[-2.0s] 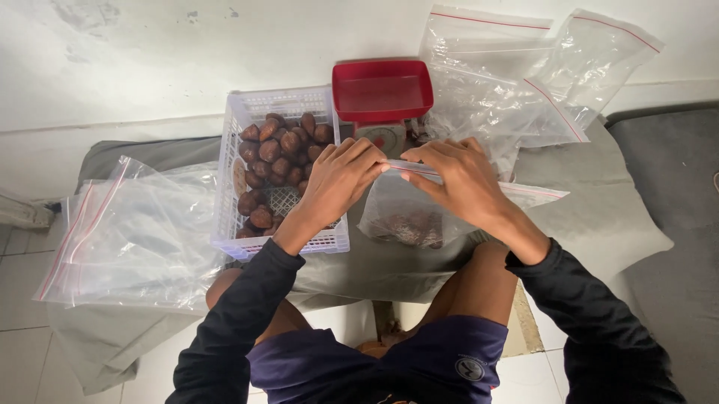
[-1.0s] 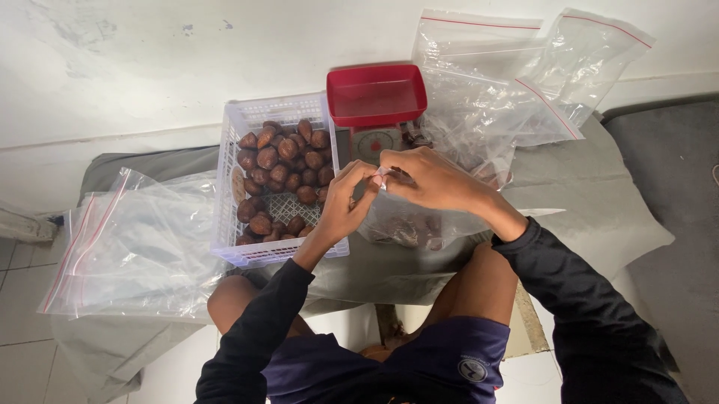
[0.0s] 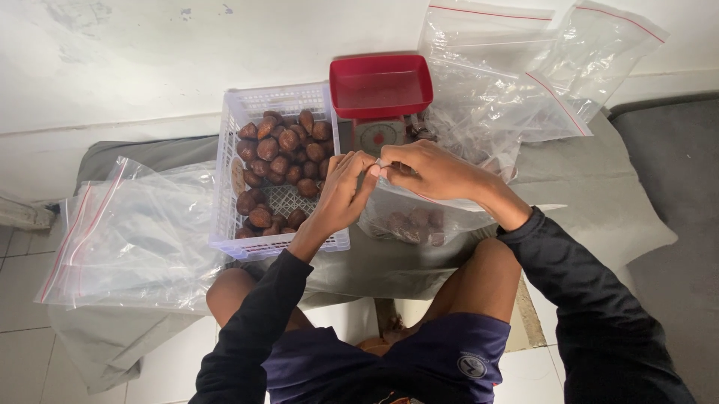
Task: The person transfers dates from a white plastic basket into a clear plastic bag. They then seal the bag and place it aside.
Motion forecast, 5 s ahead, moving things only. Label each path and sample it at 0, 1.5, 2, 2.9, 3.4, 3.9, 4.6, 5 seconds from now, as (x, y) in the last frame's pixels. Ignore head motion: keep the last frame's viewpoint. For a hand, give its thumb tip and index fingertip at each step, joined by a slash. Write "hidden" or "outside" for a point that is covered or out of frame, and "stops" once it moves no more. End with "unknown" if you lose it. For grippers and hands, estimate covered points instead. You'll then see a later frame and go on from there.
left hand: (378, 170)/(378, 177) (377, 169)/(361, 185) (389, 182)/(388, 182) (379, 188)/(374, 185) (379, 180)/(382, 182) (374, 181)/(378, 182) (379, 181)/(395, 175) (376, 191)/(374, 197)
right hand: (392, 171)/(377, 173) (398, 180)/(367, 162) (403, 185)/(390, 184) (399, 182)/(392, 189) (398, 182)/(392, 180) (410, 187)/(408, 191) (422, 190)/(425, 196) (425, 202)/(427, 206)

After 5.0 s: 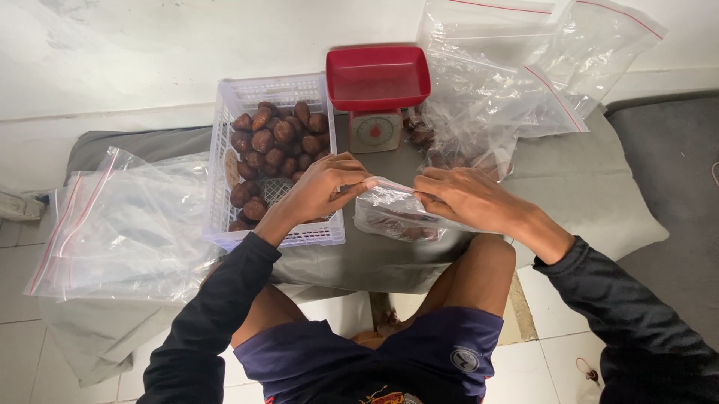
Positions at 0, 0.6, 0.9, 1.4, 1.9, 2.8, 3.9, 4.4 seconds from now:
left hand: (372, 185)/(370, 191) (367, 173)/(373, 180) (370, 173)/(378, 172) (373, 179)/(371, 181) (364, 180)/(358, 187) (355, 170)/(347, 182) (361, 177)/(357, 185) (358, 175)/(349, 185)
right hand: (421, 197)/(423, 200) (431, 189)/(429, 189) (394, 178)/(393, 170) (397, 181)/(390, 181) (426, 192)/(426, 195) (440, 194)/(441, 174) (392, 176)/(387, 180) (434, 189)/(433, 196)

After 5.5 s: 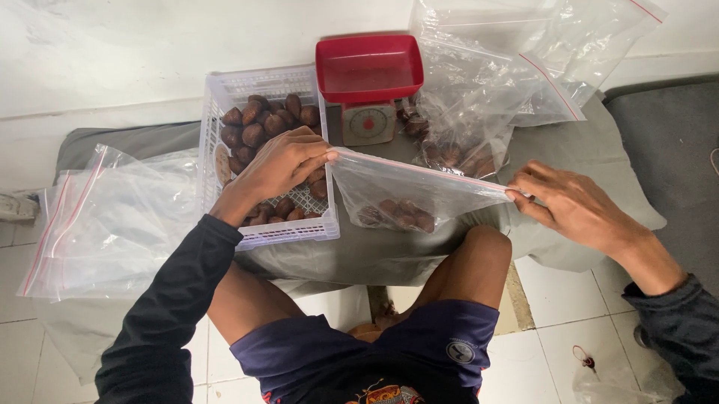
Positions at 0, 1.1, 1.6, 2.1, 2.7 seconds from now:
clear zip bag with dates: (410, 193) (505, 160) (501, 139) (487, 140) (489, 148)
left hand: (333, 159)/(329, 165) (440, 121)/(416, 138) (449, 94)/(442, 73) (445, 206)/(472, 177) (450, 198)/(464, 163)
right hand: (514, 200)/(517, 196) (650, 104)/(655, 117) (567, 109)/(626, 72) (457, 205)/(495, 156) (495, 159)/(506, 156)

